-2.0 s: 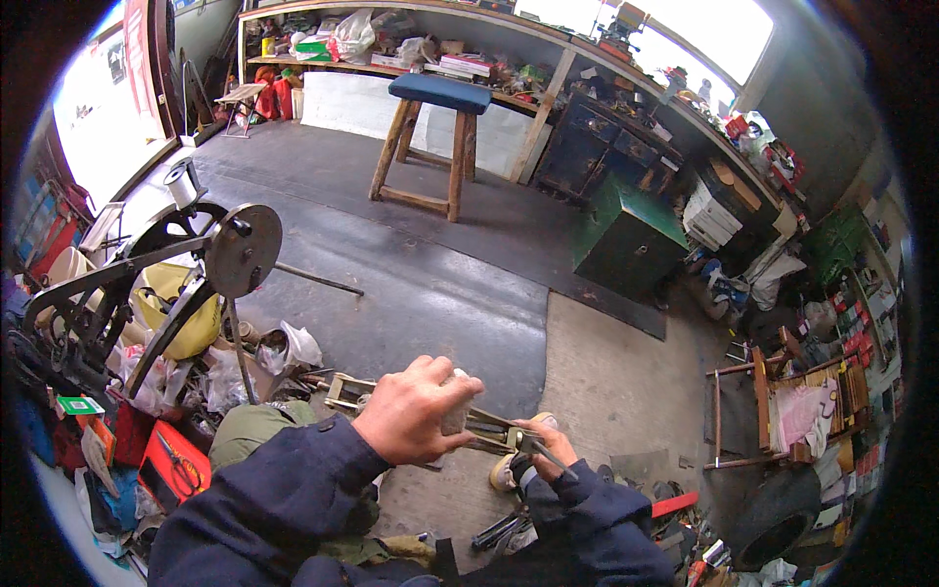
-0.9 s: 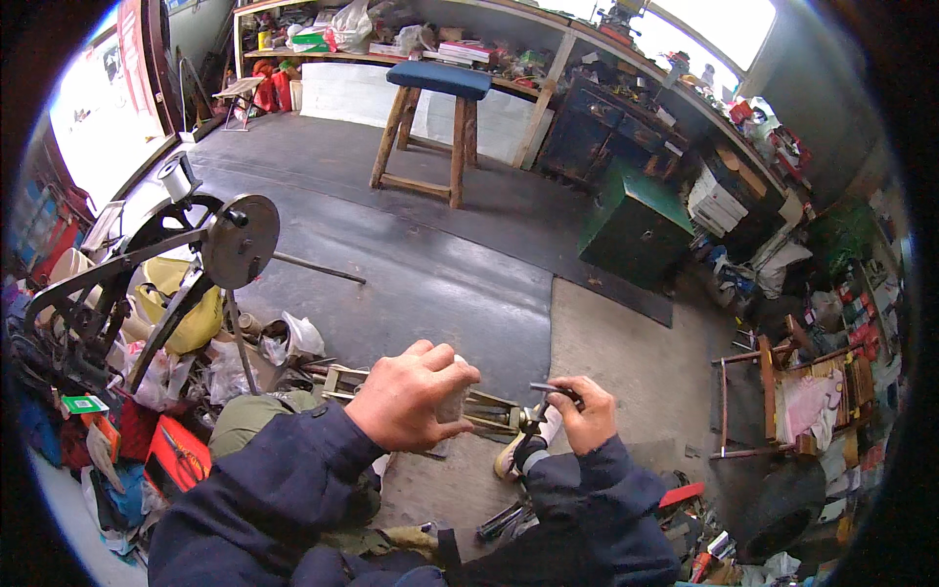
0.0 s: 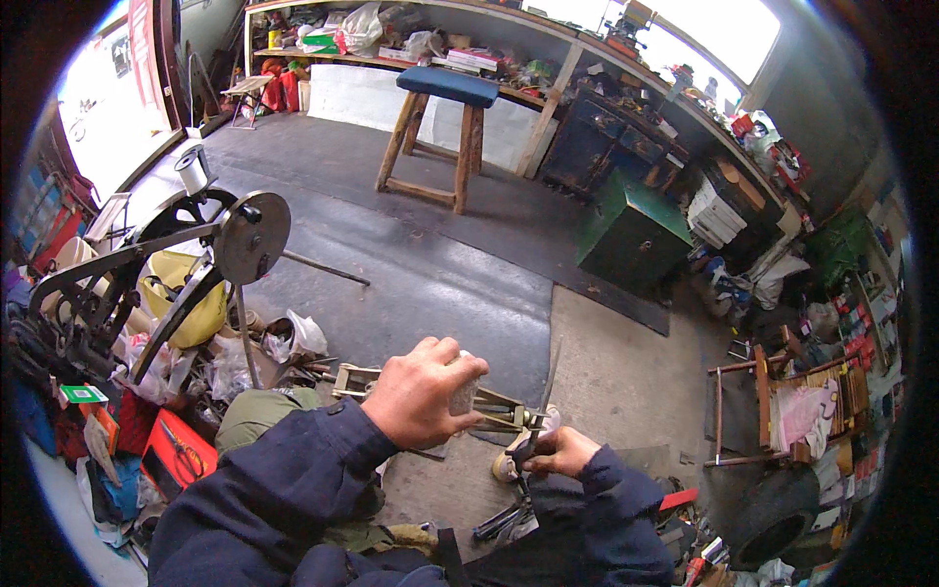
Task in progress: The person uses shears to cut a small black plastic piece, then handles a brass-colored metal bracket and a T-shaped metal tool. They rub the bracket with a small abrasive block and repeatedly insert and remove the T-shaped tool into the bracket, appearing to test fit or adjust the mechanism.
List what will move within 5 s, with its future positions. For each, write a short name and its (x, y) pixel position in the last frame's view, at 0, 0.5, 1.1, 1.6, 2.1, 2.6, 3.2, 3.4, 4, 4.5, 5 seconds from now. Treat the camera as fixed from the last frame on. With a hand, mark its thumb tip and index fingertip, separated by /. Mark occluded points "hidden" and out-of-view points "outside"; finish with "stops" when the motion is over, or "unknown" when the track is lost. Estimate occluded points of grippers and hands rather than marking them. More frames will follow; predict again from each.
T-shaped metal tool: (537, 426) (548, 409) (539, 407) (540, 411) (545, 427) (540, 405) (548, 415) (547, 410) (553, 402) (543, 395) (544, 410)
right hand: (527, 465)/(528, 461) (562, 415)/(562, 408) (549, 382)/(550, 371) (525, 438)/(526, 427) (551, 451)/(551, 454) (558, 382)/(562, 374) (540, 414)/(530, 402) (534, 446)/(533, 438) (571, 408)/(569, 401) (561, 370)/(564, 360) (561, 388)/(549, 379)

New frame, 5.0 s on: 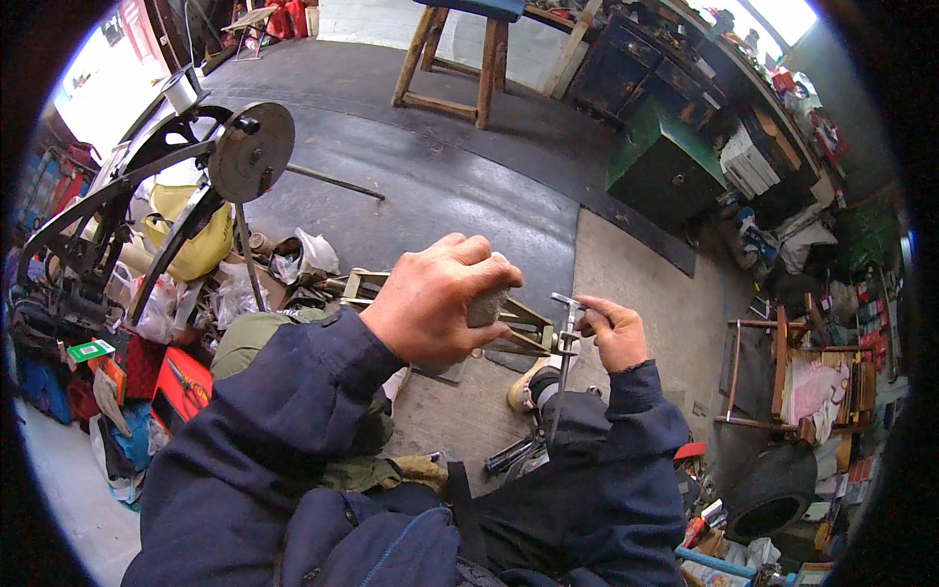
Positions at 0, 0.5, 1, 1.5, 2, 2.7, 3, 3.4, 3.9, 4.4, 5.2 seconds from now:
T-shaped metal tool: (568, 338) (567, 350) (577, 330) (577, 343) (579, 355) (574, 349) (564, 357) (578, 331) (568, 347) (582, 356) (576, 355)
right hand: (587, 315)/(575, 304) (560, 394)/(555, 387) (596, 321)/(601, 314) (567, 347)/(562, 343) (591, 373)/(590, 382) (569, 342)/(564, 338) (560, 394)/(561, 393) (602, 331)/(600, 329) (576, 339)/(570, 322) (589, 377)/(586, 379) (561, 349)/(564, 325)

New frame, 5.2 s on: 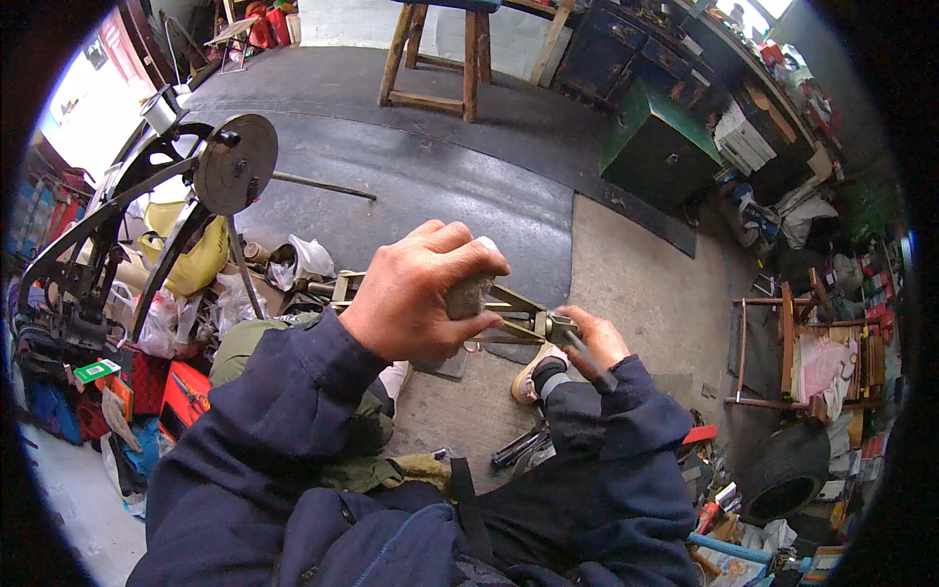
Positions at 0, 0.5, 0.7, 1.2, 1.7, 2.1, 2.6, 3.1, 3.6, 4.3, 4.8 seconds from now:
T-shaped metal tool: (575, 343) (575, 351) (575, 327) (564, 321) (564, 335) (574, 317) (563, 320) (564, 334) (571, 316) (567, 323) (573, 323)
right hand: (560, 338)/(562, 314) (579, 375)/(578, 381) (591, 336)/(592, 336) (577, 305)/(576, 277) (557, 385)/(560, 383) (596, 318)/(597, 312) (578, 308)/(576, 279) (562, 379)/(564, 379) (594, 300)/(600, 293) (562, 354)/(564, 349) (592, 322)/(589, 332)

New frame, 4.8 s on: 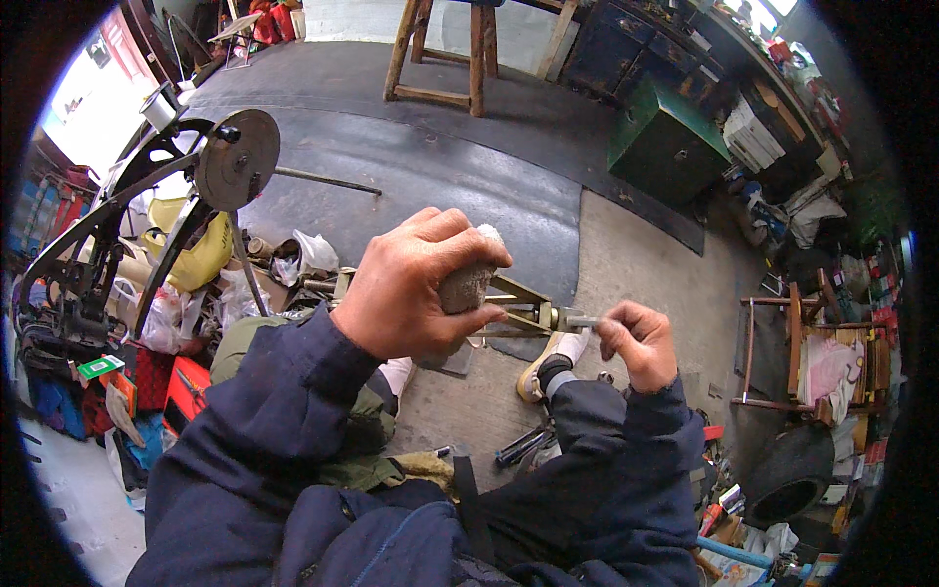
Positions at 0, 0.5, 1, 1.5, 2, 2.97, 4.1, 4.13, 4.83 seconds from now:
T-shaped metal tool: (580, 321) (573, 312) (572, 318) (582, 314) (572, 310) (583, 311) (576, 316) (574, 316) (578, 303)
right hand: (599, 321)/(595, 331) (590, 284)/(595, 269) (563, 361)/(569, 355) (599, 320)/(601, 318) (587, 293)/(593, 265) (600, 312)/(602, 313) (568, 354)/(574, 350) (566, 359)/(574, 354) (599, 291)/(610, 278)

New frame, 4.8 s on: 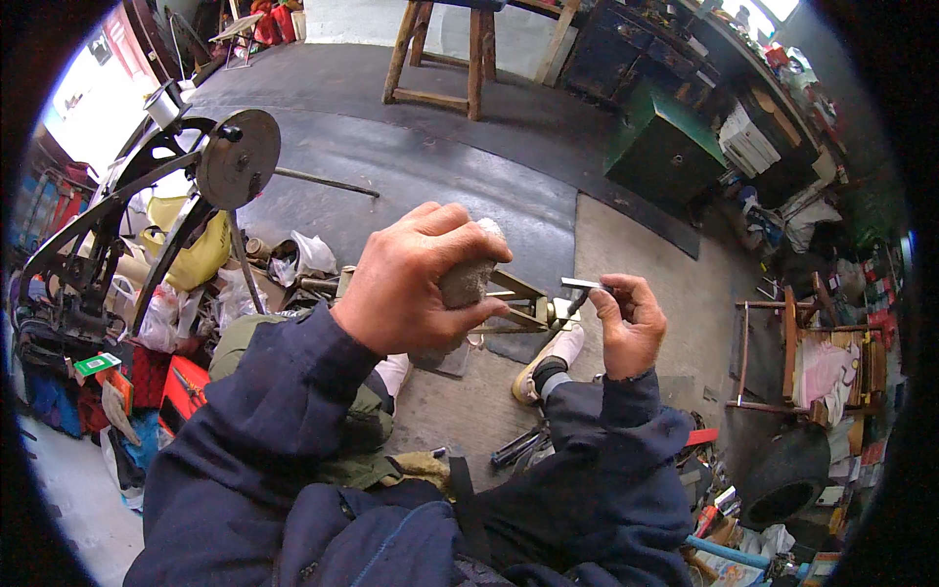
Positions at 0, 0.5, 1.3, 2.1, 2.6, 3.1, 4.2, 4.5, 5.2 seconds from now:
T-shaped metal tool: (574, 304) (567, 324) (579, 309) (572, 322) (581, 335) (570, 305) (578, 307) (570, 304) (567, 317)
right hand: (593, 292)/(604, 280) (573, 323)/(572, 271) (592, 314)/(597, 308) (564, 341)/(562, 311) (584, 351)/(584, 359) (589, 285)/(598, 264) (595, 311)/(602, 302) (589, 283)/(597, 263) (553, 366)/(562, 368)

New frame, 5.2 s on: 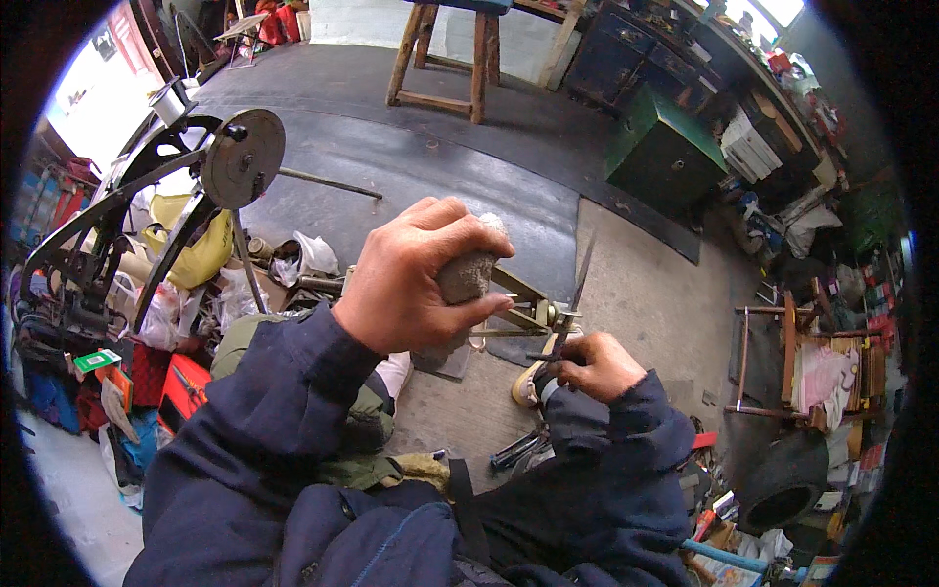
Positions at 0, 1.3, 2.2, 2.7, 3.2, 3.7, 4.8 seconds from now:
T-shaped metal tool: (568, 320) (571, 318) (581, 298) (582, 289) (575, 299) (570, 329) (581, 334)
left hand: (499, 303)/(502, 249) (502, 301)/(506, 253) (495, 288)/(500, 245) (494, 294)/(499, 246) (495, 303)/(505, 256) (499, 317)/(514, 267) (497, 298)/(506, 253)
right hand: (554, 368)/(562, 371) (570, 328)/(564, 306) (587, 303)/(604, 291) (590, 281)/(593, 275) (595, 275)/(588, 283) (578, 289)/(573, 297) (596, 345)/(590, 352)

